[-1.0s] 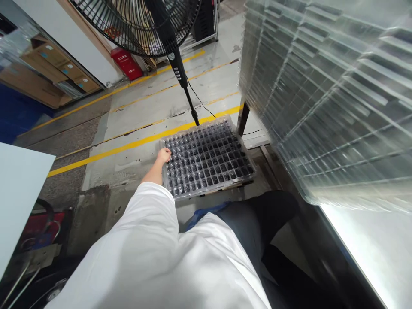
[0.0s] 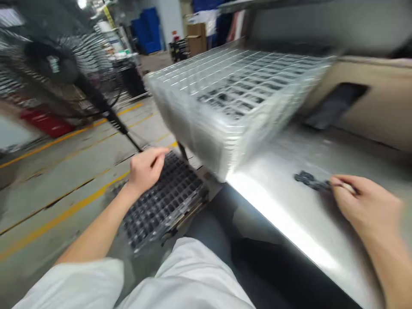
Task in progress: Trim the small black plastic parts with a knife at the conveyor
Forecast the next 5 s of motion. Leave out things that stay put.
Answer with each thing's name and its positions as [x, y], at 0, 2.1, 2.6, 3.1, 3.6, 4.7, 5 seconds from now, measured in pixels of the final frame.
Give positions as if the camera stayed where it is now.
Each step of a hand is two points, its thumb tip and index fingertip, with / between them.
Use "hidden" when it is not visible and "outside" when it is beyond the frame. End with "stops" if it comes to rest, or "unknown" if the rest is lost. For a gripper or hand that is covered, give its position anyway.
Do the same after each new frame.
slim metal trimming knife: hidden [398, 193] [400, 192] [401, 192] [402, 191] [382, 180] [381, 181]
small black plastic part: hidden [356, 180] [354, 182] [361, 182] [377, 178] [387, 170] [390, 171]
left hand: [164, 160]/[169, 156] [390, 174]/[388, 177] [386, 169]/[386, 183] [384, 174]/[396, 181] [407, 175]/[391, 175] [407, 167]/[379, 166] [409, 168]/[381, 166]

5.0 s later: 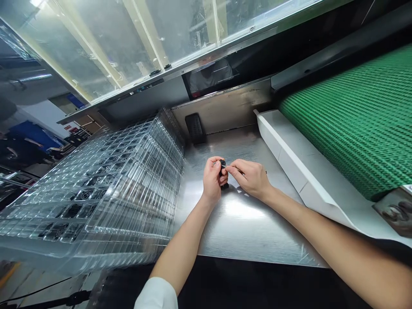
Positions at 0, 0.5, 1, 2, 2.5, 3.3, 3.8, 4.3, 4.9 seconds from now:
slim metal trimming knife: [229, 168] [230, 168] [230, 167] [240, 166] [244, 164] [237, 170] [238, 169] [232, 173] [239, 171]
small black plastic part: [223, 164] [223, 165] [222, 164] [225, 167] [223, 170] [219, 170] [217, 170] stops
small black plastic part: hidden hidden hidden hidden hidden hidden hidden [219, 168] [228, 166]
right hand: [228, 167]/[230, 173] [228, 166]/[231, 173] [230, 164]/[231, 170] [229, 164]/[231, 169] [233, 161]/[234, 166] [229, 168]/[231, 172] [231, 167]/[228, 166] [224, 174]/[220, 167] [227, 169]/[226, 165]

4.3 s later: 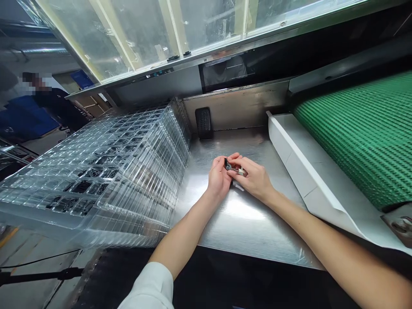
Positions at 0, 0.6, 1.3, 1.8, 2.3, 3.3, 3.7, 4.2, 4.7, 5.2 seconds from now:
slim metal trimming knife: [239, 171] [249, 169] [251, 165] [250, 164] [255, 160] [238, 163] [238, 163] [238, 163] [238, 164] [248, 167]
small black plastic part: [227, 164] [238, 162] [239, 160] [236, 165] [236, 164] [232, 158] [232, 159] [233, 158] [233, 159] [235, 163]
left hand: [223, 158]/[225, 160] [225, 157]/[226, 159] [239, 157]/[235, 165] [239, 157]/[233, 164] [239, 161]/[237, 160] [233, 156]/[230, 156] [234, 156]/[230, 156] [233, 156]/[231, 157] [234, 156]/[232, 157] [238, 159]/[236, 160]
right hand: [231, 170]/[229, 163] [237, 166]/[236, 161] [238, 163]/[236, 158] [238, 162]/[232, 160] [239, 159]/[238, 156] [239, 163]/[238, 169] [239, 163]/[239, 170] [240, 162]/[240, 169] [241, 162]/[240, 169] [237, 164]/[241, 168]

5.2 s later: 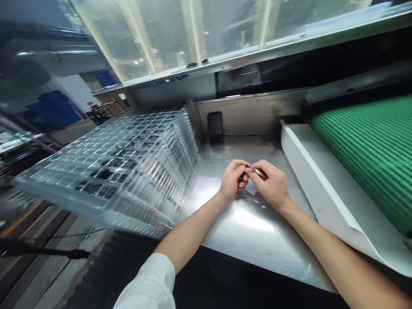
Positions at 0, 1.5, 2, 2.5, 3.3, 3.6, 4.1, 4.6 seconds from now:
left hand: [249, 164]/[247, 165] [86, 121]/[87, 120] [119, 125]/[121, 124] [121, 128]/[124, 127] [174, 143]/[181, 142] [232, 182]/[231, 179] [232, 183]/[237, 181] [236, 180]/[241, 181]

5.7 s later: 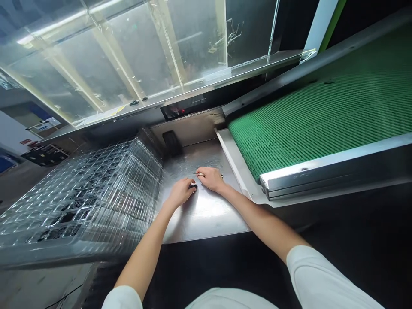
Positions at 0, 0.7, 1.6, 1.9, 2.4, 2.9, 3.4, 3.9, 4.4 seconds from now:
slim metal trimming knife: [201, 174] [201, 173] [202, 168] [201, 169] [200, 170] [200, 172] [193, 173] stops
small black plastic part: [192, 185] [196, 184] [187, 175] [187, 182] [187, 182] [186, 181] stops
left hand: [193, 188]/[195, 185] [195, 187]/[199, 183] [188, 170]/[190, 166] [191, 170]/[194, 172] [191, 172]/[194, 170] [189, 172]/[194, 168] [187, 170]/[190, 169] stops
right hand: [199, 175]/[196, 175] [200, 174]/[196, 175] [193, 169]/[196, 170] [192, 170]/[195, 172] [192, 169]/[195, 174] [193, 171]/[196, 176] [194, 169]/[195, 175] [192, 173]/[196, 177] [192, 173]/[195, 177]

